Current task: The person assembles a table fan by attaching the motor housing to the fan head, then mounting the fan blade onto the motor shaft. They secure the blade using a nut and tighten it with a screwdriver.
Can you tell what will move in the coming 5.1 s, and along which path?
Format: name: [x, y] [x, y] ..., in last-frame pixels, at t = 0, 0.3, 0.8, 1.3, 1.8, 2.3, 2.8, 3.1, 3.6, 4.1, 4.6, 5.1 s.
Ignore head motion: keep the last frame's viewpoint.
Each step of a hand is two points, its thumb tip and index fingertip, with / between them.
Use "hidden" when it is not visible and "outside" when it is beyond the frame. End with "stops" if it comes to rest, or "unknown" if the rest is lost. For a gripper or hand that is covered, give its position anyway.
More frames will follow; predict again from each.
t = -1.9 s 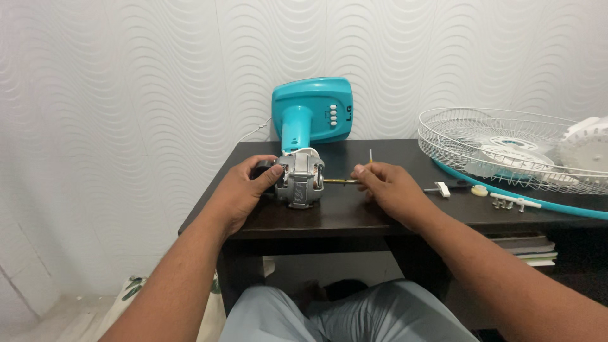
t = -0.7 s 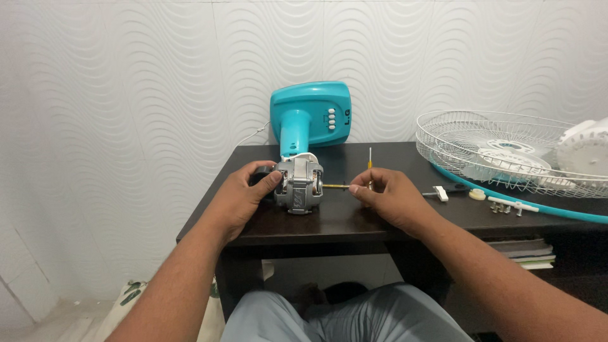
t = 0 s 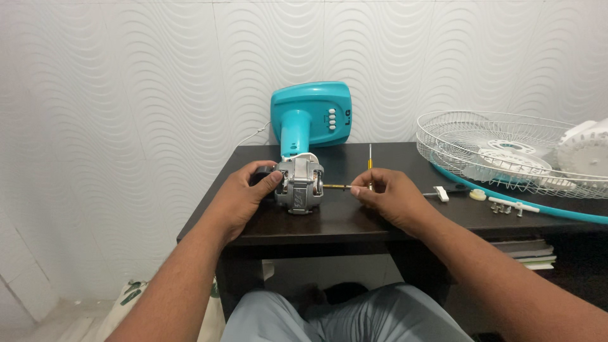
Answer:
yellow screwdriver: [370, 165] [374, 166] [371, 168] [394, 174] [386, 195] stops
white cylindrical motor housing: [585, 150] [585, 150] [585, 150] [585, 150] [585, 150] [585, 150] [601, 146] outside [378, 147] [228, 175] [189, 185] [192, 188]
left hand: [282, 172]/[277, 167] [281, 173]/[276, 168] [282, 171]/[277, 167] [282, 171]/[276, 166] [282, 171]/[271, 166] [280, 171]/[269, 165] [281, 171]/[270, 165] [278, 172]/[266, 166] [278, 179]/[249, 173] [197, 190]/[167, 202] [134, 185]/[155, 179] [142, 177]/[155, 176]
right hand: [352, 190]/[354, 191] [357, 191]/[356, 184] [357, 189]/[356, 193] [376, 182]/[396, 156] [392, 174]/[398, 168] [565, 132]/[588, 132] [568, 160]/outside [565, 124]/outside [356, 191]/[420, 123] [316, 224]/[344, 169] [334, 173]/[333, 195] [328, 166]/[328, 175]

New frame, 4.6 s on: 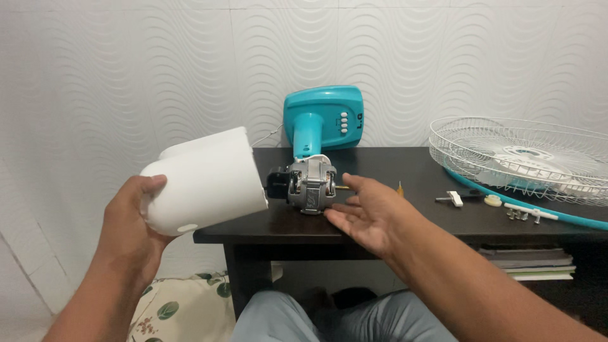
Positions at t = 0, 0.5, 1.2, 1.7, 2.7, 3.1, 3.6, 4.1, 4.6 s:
teal table fan body with motor: [308, 141] [306, 140] [305, 135] [297, 124] [301, 129] [302, 129] [299, 128] [303, 125] [307, 125]
white cylindrical motor housing: [204, 182] [207, 185] [230, 178] [260, 164] [249, 164] [247, 169] [274, 172] [284, 172] [272, 168]
left hand: [156, 180]/[174, 175] [162, 173]/[173, 172] [189, 164]/[198, 169] [226, 151]/[220, 157] [214, 148]/[219, 161] [212, 147]/[214, 163] [244, 142]/[241, 164] [250, 149]/[246, 176] [231, 144]/[238, 168]
right hand: [347, 174]/[345, 196] [341, 167]/[340, 176] [352, 175]/[342, 180] [351, 171]/[340, 177] [351, 166]/[342, 173] [353, 166]/[343, 173] [349, 165]/[343, 173] [350, 163]/[339, 172] [351, 157]/[343, 161]

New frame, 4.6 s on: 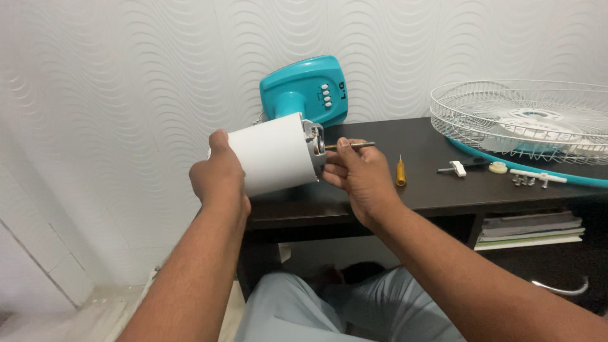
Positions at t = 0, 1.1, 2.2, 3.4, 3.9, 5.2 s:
teal table fan body with motor: [292, 109] [288, 118] [295, 117] [279, 127] [250, 158] [216, 161]
white cylindrical motor housing: [266, 156] [286, 170] [188, 148] [178, 112] [267, 107] [280, 138]
left hand: [220, 134]/[230, 158] [314, 219]/[287, 131] [194, 138]/[168, 154] [118, 102]/[153, 104] [235, 92]/[258, 99] [239, 119]/[272, 128]
right hand: [345, 138]/[338, 144] [324, 153]/[325, 157] [337, 106]/[353, 110] [347, 135]/[355, 129] [366, 172]/[361, 167] [290, 135]/[319, 99]

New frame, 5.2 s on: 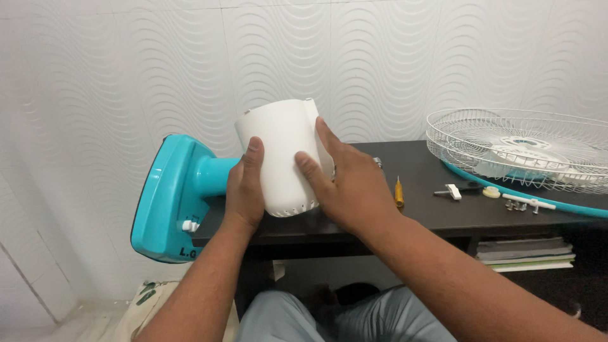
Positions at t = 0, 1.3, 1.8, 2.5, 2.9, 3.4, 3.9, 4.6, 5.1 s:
teal table fan body with motor: [223, 178] [249, 176] [252, 176] [251, 175] [250, 175] [246, 181] [225, 182] stops
white cylindrical motor housing: [285, 157] outside [607, 124] [581, 130] stops
round white perforated motor cover: [527, 153] [527, 153] [527, 153] [527, 153] [527, 157] [527, 78] [442, 102] [353, 101] [352, 141]
left hand: [249, 139]/[278, 147] [312, 205]/[299, 158] [316, 200]/[309, 164] [319, 203]/[308, 173] [327, 207]/[307, 172] [338, 199]/[301, 187] [325, 174]/[278, 187] [327, 178]/[280, 187] [329, 185]/[287, 185]
right hand: [298, 156]/[326, 123] [589, 135]/outside [583, 145]/outside [533, 169]/[569, 170] [535, 154]/[566, 142] [542, 83]/[562, 74] [443, 113]/[462, 106] [376, 108]/[378, 106] [370, 150]/[370, 146]

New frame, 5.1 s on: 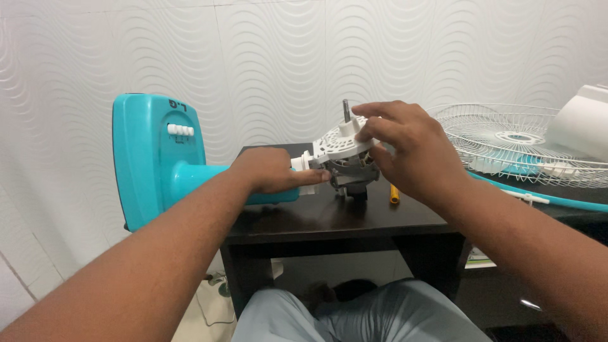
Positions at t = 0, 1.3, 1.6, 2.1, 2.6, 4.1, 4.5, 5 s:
round white perforated motor cover: [349, 139] [357, 177] [357, 180] [362, 176] [355, 161] stops
left hand: [327, 183]/[285, 183] [319, 214]/[288, 188] [334, 194]/[328, 170] [337, 192]/[337, 172] [338, 199]/[332, 175] [314, 218]/[318, 193] [336, 156]/[333, 178] [341, 150]/[334, 182]
right hand: [367, 147]/[367, 143] [358, 194]/[387, 136] [362, 190]/[377, 148] [356, 213]/[393, 141] [354, 202]/[365, 129] [346, 199]/[380, 136] stops

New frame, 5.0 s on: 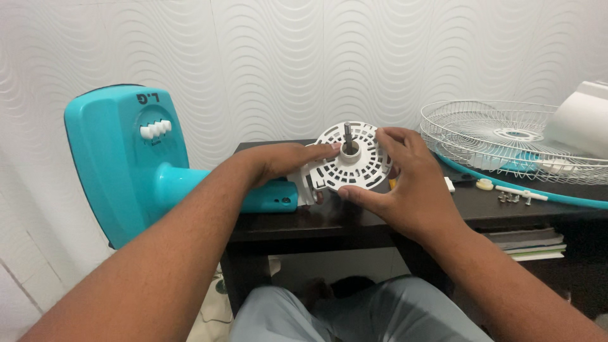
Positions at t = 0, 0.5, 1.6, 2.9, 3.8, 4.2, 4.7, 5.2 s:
left hand: [339, 146]/[332, 179] [338, 146]/[330, 178] [337, 146]/[328, 181] [341, 145]/[332, 176] [339, 144]/[325, 161] [338, 145]/[321, 169] [340, 146]/[322, 171] [338, 149]/[320, 174]
right hand: [342, 196]/[379, 134] [340, 196]/[380, 133] [344, 194]/[381, 133] [356, 190]/[392, 137] [402, 204]/[402, 189] [540, 207]/[551, 199] [526, 210]/[543, 195] [512, 211]/[521, 195]

